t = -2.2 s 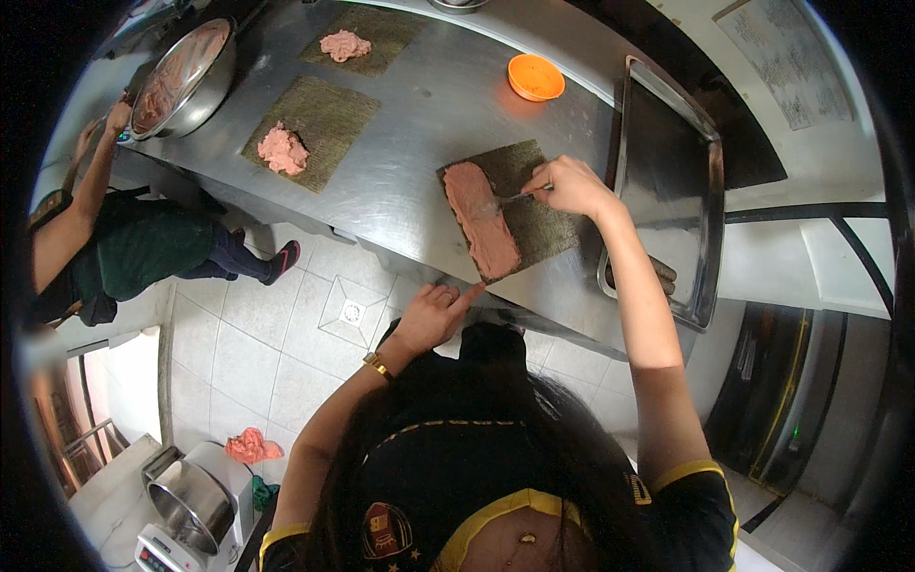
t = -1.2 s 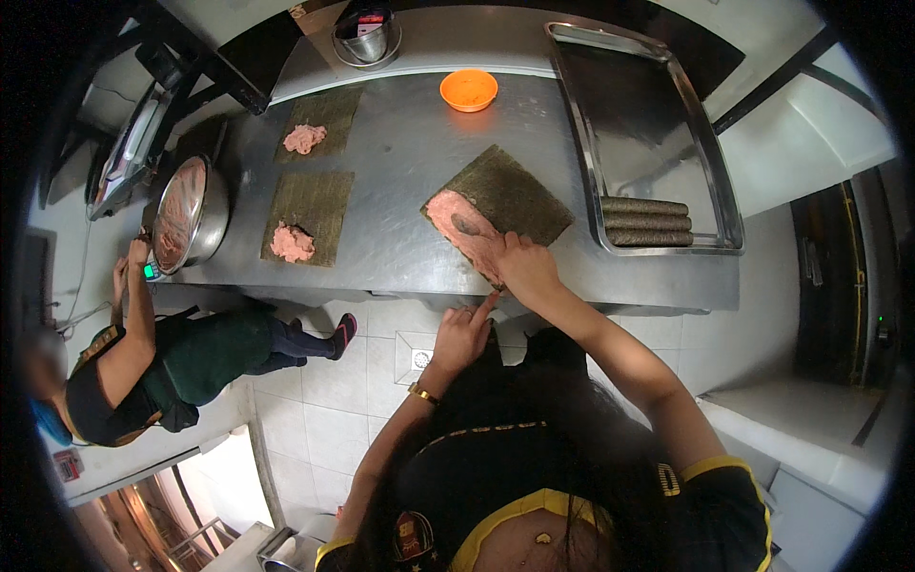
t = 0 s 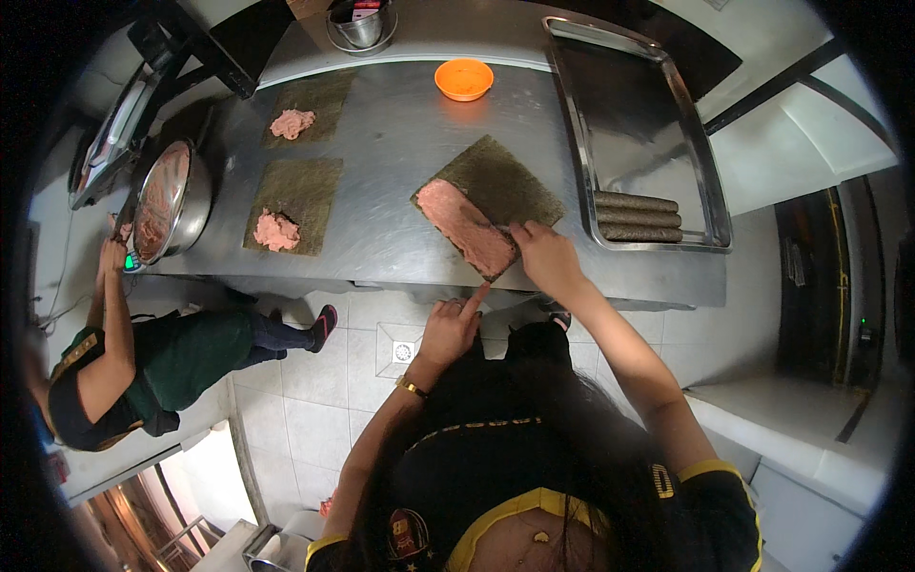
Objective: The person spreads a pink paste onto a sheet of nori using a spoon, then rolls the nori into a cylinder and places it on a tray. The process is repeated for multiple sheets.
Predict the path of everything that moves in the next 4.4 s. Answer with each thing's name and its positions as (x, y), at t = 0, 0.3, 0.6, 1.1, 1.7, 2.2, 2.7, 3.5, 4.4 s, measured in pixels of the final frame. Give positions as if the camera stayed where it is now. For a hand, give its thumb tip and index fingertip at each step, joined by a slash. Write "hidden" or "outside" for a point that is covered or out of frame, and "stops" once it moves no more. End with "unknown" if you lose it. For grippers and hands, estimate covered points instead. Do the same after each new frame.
metal spoon: (500, 229) (501, 261) (523, 226) (531, 262) (494, 218) (469, 167) (510, 200) (488, 191) (530, 228)
left hand: (476, 316)/(485, 282) (476, 317)/(485, 282) (483, 318)/(486, 280) (492, 321)/(485, 281) (492, 323)/(485, 279) (491, 320)/(492, 276) (483, 327)/(484, 293) (459, 312)/(456, 293) (486, 322)/(485, 288)
right hand: (525, 246)/(518, 231) (531, 275)/(516, 256) (553, 243)/(540, 228) (558, 278)/(547, 268) (503, 218)/(492, 212) (489, 176)/(475, 170) (539, 212)/(523, 200) (516, 199)/(500, 189) (556, 241)/(542, 229)

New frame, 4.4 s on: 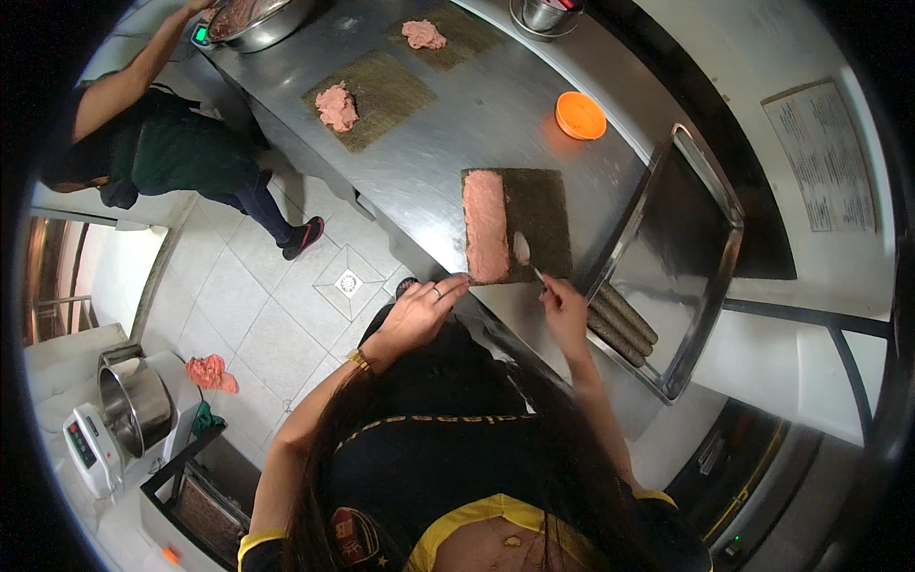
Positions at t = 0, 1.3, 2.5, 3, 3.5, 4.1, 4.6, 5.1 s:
metal spoon: (533, 267) (514, 194) (526, 173) (514, 185) (504, 167) (522, 186) (516, 149) (533, 171)
right hand: (546, 293)/(542, 275) (524, 216)/(521, 200) (550, 172)/(532, 165) (534, 185)/(522, 178) (527, 166)/(514, 159) (545, 186)/(532, 178) (541, 153)/(529, 144) (553, 173)/(543, 169)

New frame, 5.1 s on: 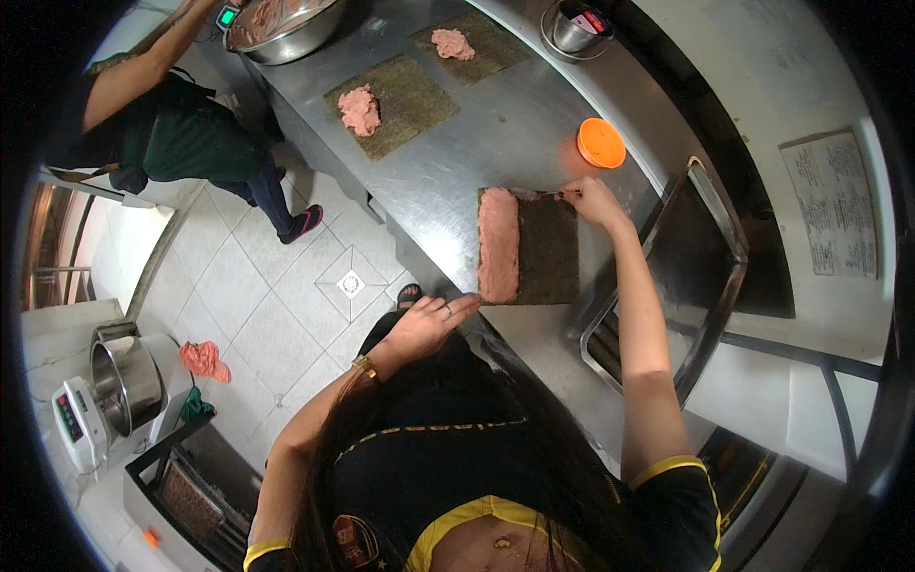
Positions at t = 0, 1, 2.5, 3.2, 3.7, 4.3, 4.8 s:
metal spoon: (548, 193) (518, 212) (532, 281) (536, 309) (522, 295) (523, 296) (531, 224)
right hand: (568, 196)/(558, 191) (539, 207)/(530, 204) (550, 290)/(541, 279) (554, 312)/(542, 299) (547, 290)/(532, 279) (543, 291)/(531, 282) (544, 222)/(534, 215)

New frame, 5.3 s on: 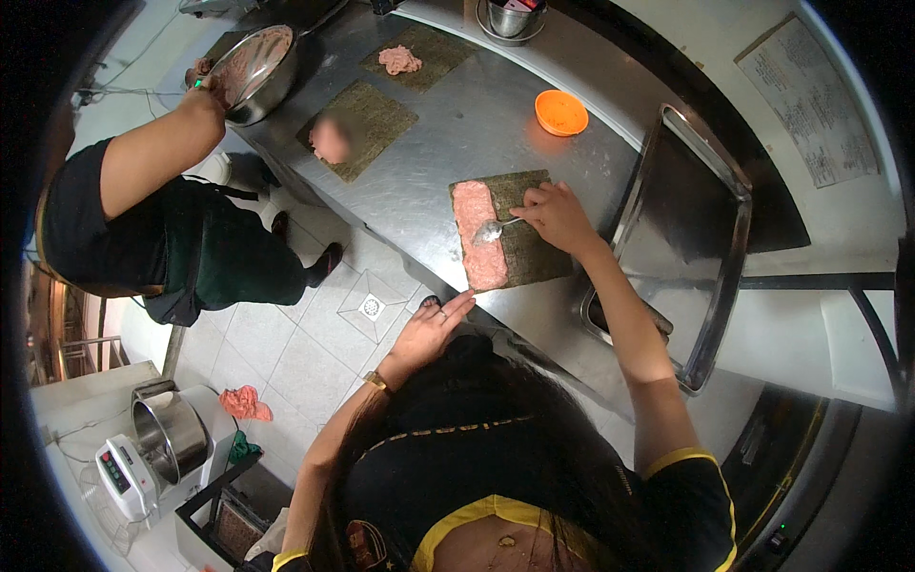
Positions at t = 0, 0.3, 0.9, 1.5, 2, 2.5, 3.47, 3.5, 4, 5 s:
metal spoon: (508, 222) (499, 174) (515, 216) (555, 253) (563, 142) (571, 151) stops
left hand: (447, 329)/(469, 300) (446, 328)/(469, 300) (450, 328)/(468, 298) (453, 334)/(466, 304) (418, 346)/(422, 321) (422, 244)/(428, 224) (442, 194)/(449, 186) (446, 192)/(451, 186) (460, 178)/(462, 189) (474, 169)/(479, 207)
right hand: (526, 215)/(516, 212) (514, 175)/(511, 171) (534, 231)/(527, 226) (571, 269)/(562, 256) (564, 160)/(560, 151) (515, 290)/(515, 277) (474, 324)/(481, 306) (475, 325)/(481, 307) (472, 314)/(477, 301) (458, 300)/(479, 291)

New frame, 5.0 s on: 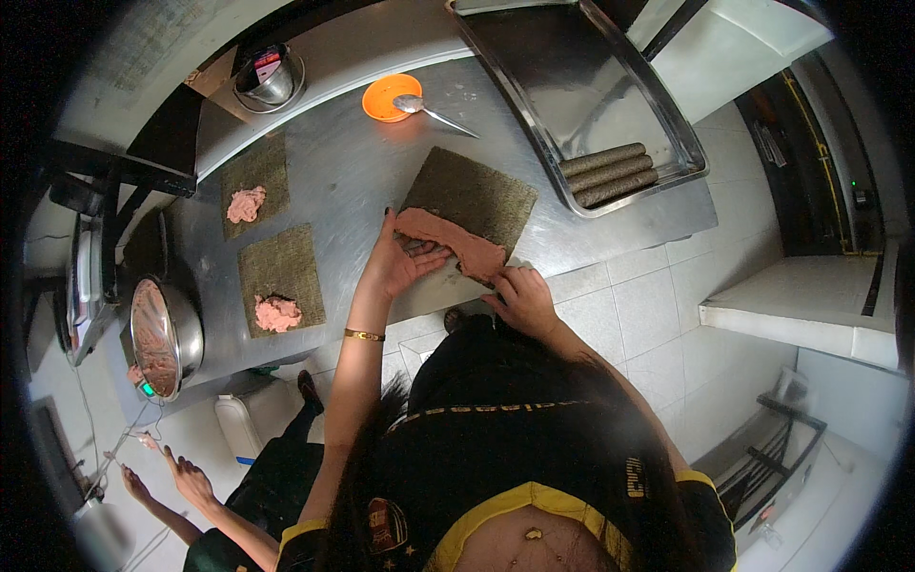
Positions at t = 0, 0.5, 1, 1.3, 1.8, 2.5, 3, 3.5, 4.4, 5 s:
left hand: (389, 208)/(422, 224) (400, 211)/(426, 220) (420, 226)/(440, 242) (420, 225)/(439, 234) (418, 221)/(450, 239) (431, 240)/(429, 234) (438, 222)/(426, 221) (441, 227)/(432, 218) (442, 231)/(451, 209) (426, 235)/(435, 216)
right hand: (487, 300)/(493, 279) (494, 295)/(493, 281) (505, 298)/(496, 288) (505, 300)/(495, 286) (496, 297)/(497, 281) (509, 259)/(512, 251) (506, 248)/(512, 234) (487, 265)/(471, 235) (469, 245)/(466, 217) (466, 243)/(461, 217)

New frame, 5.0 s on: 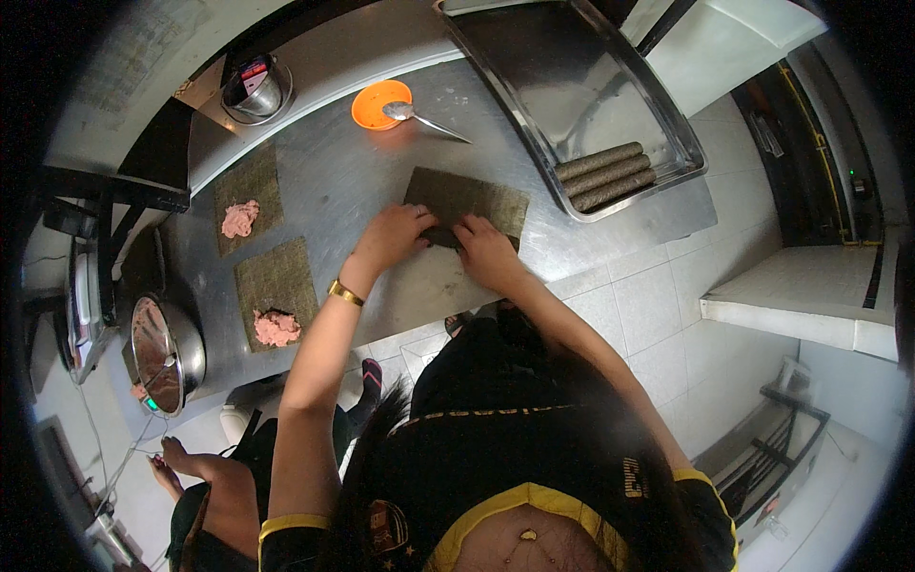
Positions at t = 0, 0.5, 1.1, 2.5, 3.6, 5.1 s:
nori sheet with pink paste: (462, 212) (467, 228) (467, 229) (468, 229) (465, 235) (463, 235)
left hand: (420, 244)/(429, 224) (421, 264)/(428, 235) (428, 263)/(439, 240) (430, 256)/(440, 227) (418, 269)/(427, 241) (444, 273)/(448, 252)
right hand: (462, 251)/(455, 225) (466, 270)/(457, 244) (499, 274)/(495, 247) (467, 267)/(455, 245) (501, 273)/(498, 248) (478, 272)/(469, 257)

